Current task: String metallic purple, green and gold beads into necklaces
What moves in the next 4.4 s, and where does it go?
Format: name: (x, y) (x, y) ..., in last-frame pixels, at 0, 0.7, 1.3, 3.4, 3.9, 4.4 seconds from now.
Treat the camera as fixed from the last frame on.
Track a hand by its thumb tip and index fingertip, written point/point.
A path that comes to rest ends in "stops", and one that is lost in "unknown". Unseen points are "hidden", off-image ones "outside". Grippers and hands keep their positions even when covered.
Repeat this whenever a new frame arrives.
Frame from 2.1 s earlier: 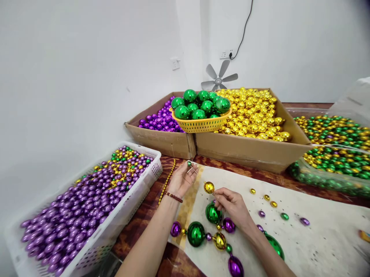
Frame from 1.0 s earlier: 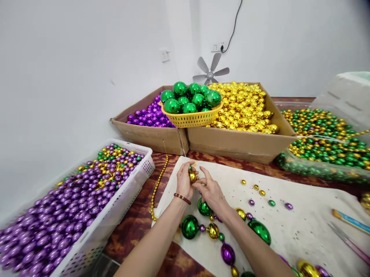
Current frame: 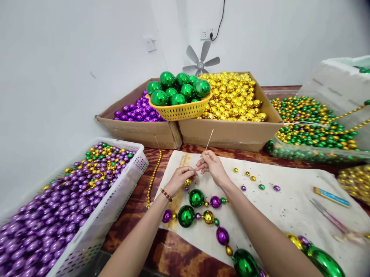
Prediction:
purple, green and gold bead necklace: (212, 213) (214, 213) (212, 213) hidden (220, 215) (217, 218)
scissors: (335, 222) (335, 222) (335, 222) (335, 222) (292, 196) (249, 169)
long thin beading needle: (209, 141) (208, 163) hidden (213, 163) stops
small green bead: hidden (181, 175) (189, 170) hidden (170, 186) (168, 188)
left hand: (197, 172)/(197, 176) (180, 162)/(184, 163) (169, 155)/(166, 151) unknown
right hand: (203, 153)/(203, 157) (214, 165)/(215, 169) (187, 159)/(186, 163) (362, 205)/(362, 210) unknown

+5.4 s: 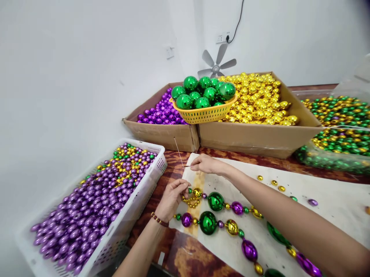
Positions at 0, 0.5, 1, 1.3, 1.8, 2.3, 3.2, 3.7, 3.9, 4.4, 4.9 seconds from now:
purple, green and gold bead necklace: (236, 223) (246, 224) (258, 225) (251, 225) (246, 224) (244, 225) (245, 224) (247, 225) (247, 227) (245, 225) (245, 223)
scissors: (192, 165) (261, 170) (331, 202) outside stops
small green bead: (190, 190) (193, 188) hidden hidden hidden hidden (210, 174) (220, 180) (219, 179) (210, 181) (213, 181)
left hand: (188, 183)/(191, 186) (191, 180)/(193, 181) (227, 163)/(229, 166) (230, 170)/(231, 174) (215, 170)/(215, 172) (214, 170)/(214, 173) (210, 169)/(208, 174) (216, 174)/(215, 178) (215, 172)/(216, 176) (212, 171)/(213, 176) (209, 172)/(208, 177)
right hand: (191, 169)/(191, 172) (260, 174)/(255, 171) unknown

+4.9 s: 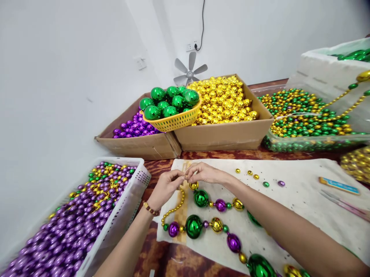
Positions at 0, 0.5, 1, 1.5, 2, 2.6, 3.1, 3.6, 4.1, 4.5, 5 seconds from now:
small green bead: (190, 186) (193, 185) (193, 185) (185, 183) (183, 186) (182, 184) (184, 185) (189, 191) (190, 190) (185, 184) (194, 188)
left hand: (186, 177)/(187, 182) (185, 178)/(184, 184) (183, 180)/(185, 183) (181, 180)/(182, 184) (180, 178)/(179, 184) (179, 180)/(178, 186) (181, 182)/(180, 186) (184, 185)/(185, 189) (179, 179)/(179, 183) (173, 176)/(174, 179) (185, 187)/(187, 185)
right hand: (190, 184)/(189, 182) (187, 180)/(187, 184) (187, 183)/(187, 184) (188, 176)/(189, 177) (184, 185)/(183, 183) (187, 182)/(185, 186) (186, 192)/(185, 196) (184, 190)/(183, 193) (184, 184)/(186, 187) (195, 185)/(197, 191) (209, 182)/(209, 185)

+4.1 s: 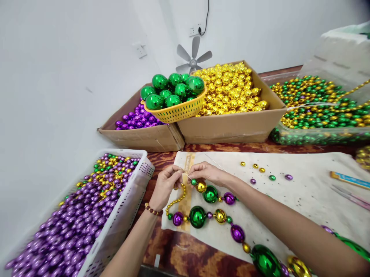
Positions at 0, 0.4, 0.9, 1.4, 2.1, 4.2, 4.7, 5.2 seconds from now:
purple, green and gold bead necklace: (224, 213) (225, 213) (226, 212) (225, 212) (228, 215) hidden hidden (155, 207)
small green bead: (194, 182) (189, 176) (198, 180) (194, 175) (196, 170) hidden hidden hidden
left hand: (182, 171)/(183, 174) (177, 168)/(178, 170) (188, 179)/(191, 176) (187, 168)/(189, 172) (186, 158)/(187, 160) unknown
right hand: (188, 176)/(190, 179) (199, 177)/(200, 183) (214, 174)/(213, 178) (212, 182)/(215, 189) (200, 158)/(198, 164) unknown

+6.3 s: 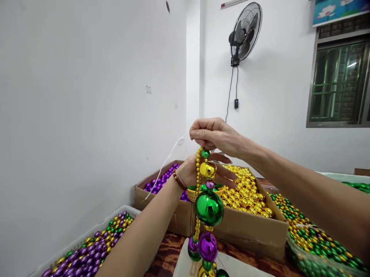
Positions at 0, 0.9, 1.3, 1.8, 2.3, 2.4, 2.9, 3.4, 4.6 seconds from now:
purple, green and gold bead necklace: (206, 215) (199, 241) (206, 247) (220, 265) outside outside outside outside outside
small green bead: (206, 154) (201, 173) (198, 155) (208, 176) (221, 206) (224, 213) (219, 240) hidden hidden
left hand: (210, 150)/(227, 162) (210, 179)/(212, 174) (190, 145)/(198, 156) unknown
right hand: (192, 135)/(196, 142) (192, 162)/(193, 168) (192, 139)/(191, 144) unknown

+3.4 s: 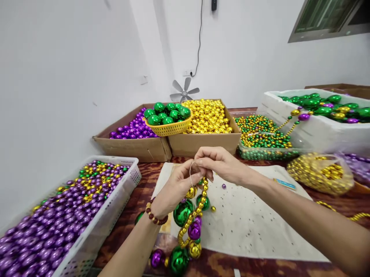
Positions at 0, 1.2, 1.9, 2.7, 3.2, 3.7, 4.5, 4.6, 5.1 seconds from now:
purple, green and gold bead necklace: (184, 223) (238, 217) (218, 221) (214, 225) (210, 225) (208, 227) (202, 225) (203, 226) (206, 224)
small green bead: hidden hidden (249, 219) hidden hidden hidden (234, 209) (235, 210) (238, 207)
small gold bead: (213, 209) hidden hidden hidden (213, 210) (244, 199) hidden hidden hidden
left hand: (206, 175)/(207, 174) (281, 205)/(275, 204) (261, 214)/(256, 213) (247, 214)/(243, 216) (228, 218)/(225, 220) (236, 206)/(234, 209) (237, 203)/(235, 207) (238, 204)/(235, 208) (239, 203)/(238, 206)
right hand: (197, 162)/(198, 168) (288, 231)/(277, 231) (250, 228)/(247, 233) (244, 237)/(241, 243) (223, 209)/(220, 208) (243, 201)/(241, 202) (238, 203)/(235, 204) (240, 202)/(238, 205) (245, 202)/(246, 208)

